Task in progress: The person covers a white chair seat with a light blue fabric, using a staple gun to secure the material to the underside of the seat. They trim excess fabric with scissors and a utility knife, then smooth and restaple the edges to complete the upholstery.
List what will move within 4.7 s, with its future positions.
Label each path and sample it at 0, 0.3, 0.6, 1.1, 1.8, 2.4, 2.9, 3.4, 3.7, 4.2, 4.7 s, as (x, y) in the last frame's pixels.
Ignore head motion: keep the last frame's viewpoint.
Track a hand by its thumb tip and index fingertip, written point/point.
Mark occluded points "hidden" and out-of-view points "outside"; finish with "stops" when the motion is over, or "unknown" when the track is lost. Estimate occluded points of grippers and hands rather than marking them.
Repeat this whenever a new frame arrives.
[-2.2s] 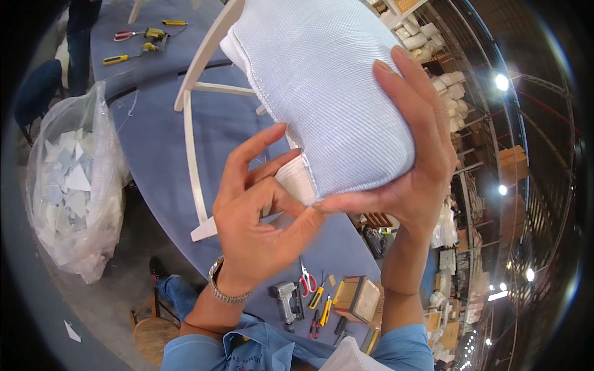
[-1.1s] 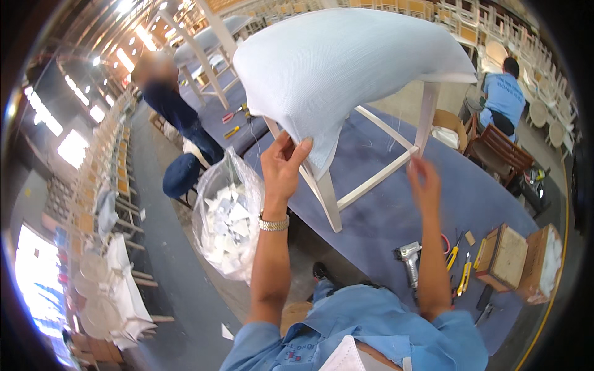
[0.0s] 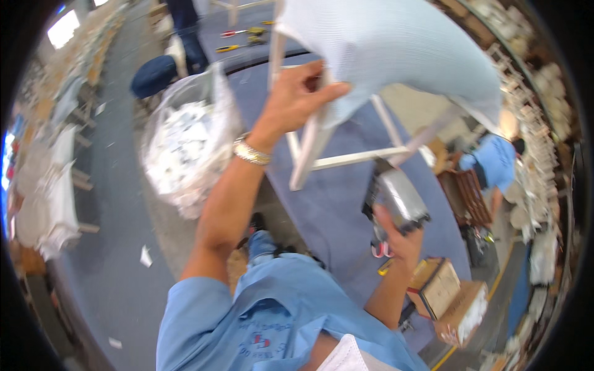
silver pneumatic staple gun: (394, 197) (399, 156) (386, 145) (389, 152) (392, 155) (367, 134) (380, 155) (360, 233) (350, 238) (353, 242) (353, 242)
yellow-handled screwdriver: (384, 267) (384, 267) (384, 267) (384, 267) (384, 267) (384, 267) (384, 267) (384, 267) (384, 267) (400, 250) (492, 159)
left hand: (349, 90)/(340, 78) (353, 93)/(344, 69) (354, 97)/(346, 70) (354, 105)/(341, 75) (356, 108)/(343, 73) (334, 88)/(328, 62) (352, 83)/(337, 67) (336, 81)/(324, 64) (361, 68)/(348, 54) (394, 66)/(389, 62) (386, 76)/(366, 55)
right hand: (378, 210)/(397, 181) (380, 163)/(393, 129) (371, 150)/(382, 120) (369, 157)/(392, 124) (365, 163)/(410, 132) (348, 136)/(367, 107) (365, 157)/(382, 127) (344, 230)/(364, 218) (345, 246)/(353, 240) (400, 247)/(401, 247) (487, 174)/(492, 148)

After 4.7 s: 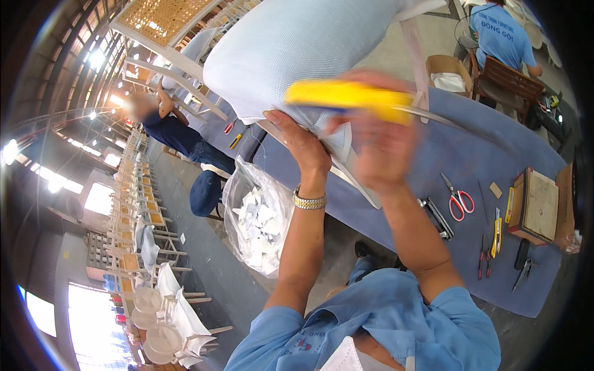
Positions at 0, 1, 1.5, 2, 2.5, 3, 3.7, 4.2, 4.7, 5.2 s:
yellow-handled screwdriver: (367, 98) (367, 144) (414, 190) (484, 233) (465, 222) stops
small brown cardboard piece: (496, 190) (496, 190) (496, 190) (496, 190) (479, 170) (415, 113) (312, 124) (307, 125) (457, 157) (451, 208)
left hand: (274, 118)/(273, 100) (266, 116)/(285, 94) (304, 103)/(336, 119) (308, 116)/(311, 113) (319, 121)/(317, 118) (343, 124)/(333, 103) (339, 125)/(333, 99) (341, 126)/(333, 100) (305, 121)/(300, 110) (268, 151)/(257, 134)
right hand: (379, 118)/(375, 76) (353, 152)/(350, 117) (429, 176)/(420, 175) (477, 239)/(485, 239) (488, 191)/(490, 187) (438, 104)/(439, 89) (338, 108)/(353, 104) (334, 109)/(349, 104) (462, 153)/(467, 159) (339, 136)/(332, 125)

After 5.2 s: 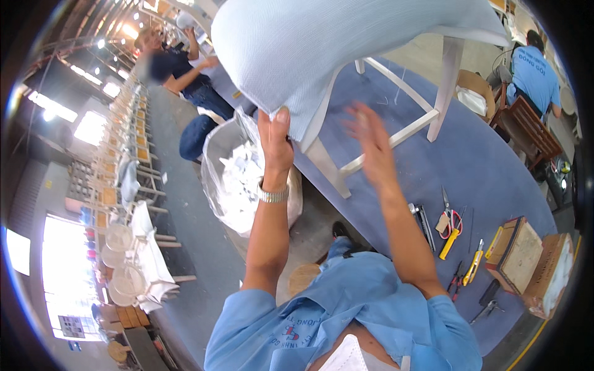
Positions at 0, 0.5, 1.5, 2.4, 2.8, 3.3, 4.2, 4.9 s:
silver pneumatic staple gun: (421, 225) (421, 225) (409, 204) (330, 144) (332, 141) (321, 147) (405, 219) (403, 225)
yellow-handled screwdriver: (449, 242) (449, 242) (449, 242) (449, 242) (449, 242) (449, 242) (449, 242) (468, 248)
left hand: (281, 113)/(273, 91) (302, 92)/(289, 86) (305, 96)/(289, 86) (292, 117)/(284, 94) (279, 111)/(286, 88) (275, 118)/(283, 90) (250, 113)/(242, 84) (263, 104)/(235, 93)
right hand: (361, 119)/(356, 104) (324, 78)/(324, 88) (405, 215)/(417, 203) (323, 168)/(328, 146) (322, 162)/(328, 146) (313, 174)/(320, 143) (390, 227)/(398, 215) (450, 233)/(459, 229)

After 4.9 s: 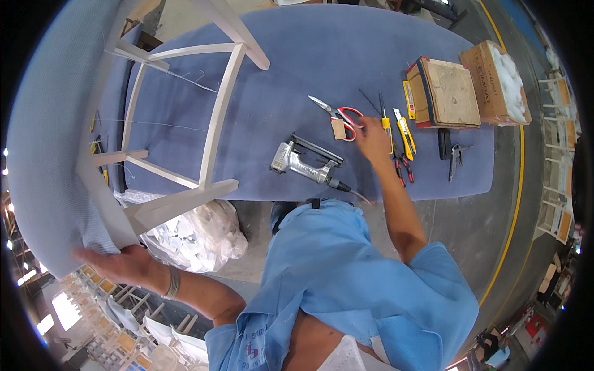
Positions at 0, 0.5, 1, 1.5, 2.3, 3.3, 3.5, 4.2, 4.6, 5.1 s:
silver pneumatic staple gun: (304, 161) (298, 156) (282, 151) (121, 287) (107, 304) (116, 316) (133, 347) (117, 339) (106, 340) (89, 338)
left hand: (85, 243)/(73, 242) (99, 234)/(87, 219) (97, 238)/(84, 217) (99, 236)/(83, 211) (104, 232)/(85, 213) (101, 232)/(90, 211) (127, 279)/(118, 250) (83, 243)/(92, 195) (88, 245)/(109, 215) (94, 240)/(98, 195)
right hand: (357, 130)/(362, 119) (316, 169)/(310, 155) (295, 163)/(290, 143) (147, 269)/(101, 223) (137, 264)/(107, 218) (148, 255)/(109, 216) (179, 265)/(117, 256) (142, 276)/(95, 251) (138, 271)/(93, 245) (135, 278)/(92, 244)

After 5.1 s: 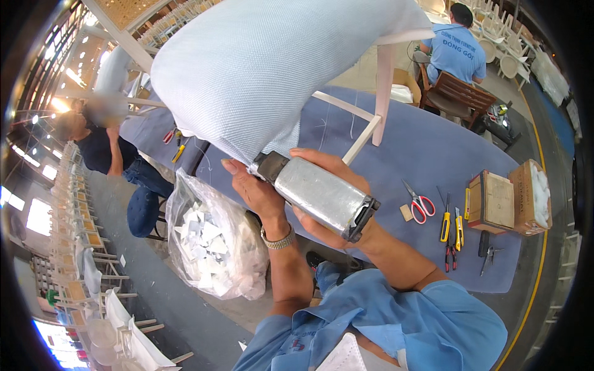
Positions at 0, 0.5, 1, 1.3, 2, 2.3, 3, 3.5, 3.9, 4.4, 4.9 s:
silver pneumatic staple gun: (317, 195) (361, 226) (395, 226) (383, 229) stops
red and white scissors: (420, 204) (420, 204) (420, 204) (417, 199) (328, 196) (315, 189) (307, 184) (358, 196) (424, 206) stops
left hand: (223, 168)/(245, 142) (215, 167)/(219, 139) (214, 165)/(202, 143) (239, 142)/(209, 153) (253, 161)/(218, 153) (253, 167)/(231, 154) (262, 163)/(234, 153) (215, 173)/(227, 150) (262, 111)/(314, 115) (286, 124)/(305, 120) (304, 135)/(312, 115)
right hand: (296, 216)/(300, 154) (336, 232)/(331, 181) (376, 234)/(377, 213) (413, 217)/(416, 205) (321, 226)/(312, 186) (310, 229)/(297, 187) (297, 213)/(300, 186) (350, 205)/(358, 194) (420, 211)/(429, 204) (440, 148)/(421, 103) (376, 66)/(376, 13)

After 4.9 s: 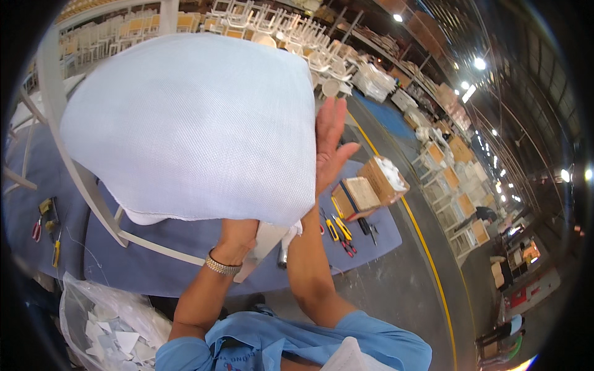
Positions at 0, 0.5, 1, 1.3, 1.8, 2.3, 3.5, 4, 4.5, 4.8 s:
silver pneumatic staple gun: (286, 246) (286, 246) (298, 249) (332, 234) (351, 216) (291, 231) (289, 202) (269, 200) (297, 198) (317, 244)
left hand: (256, 196)/(250, 178) (219, 201)/(217, 188) (205, 200)/(214, 186) (218, 205)/(230, 199) (198, 205)/(220, 190) (226, 229)/(202, 205) (216, 222)/(196, 201) (206, 216)/(191, 199) (221, 203)/(212, 190) (226, 257)/(218, 244)
right hand: (353, 145)/(334, 104) (301, 265)/(295, 265) (295, 245)/(290, 250) (331, 238)/(325, 232) (327, 218)/(320, 199) (284, 228)/(283, 213) (287, 225)/(281, 214) (266, 245)/(252, 237) (282, 208)/(274, 191) (307, 247)/(304, 245)

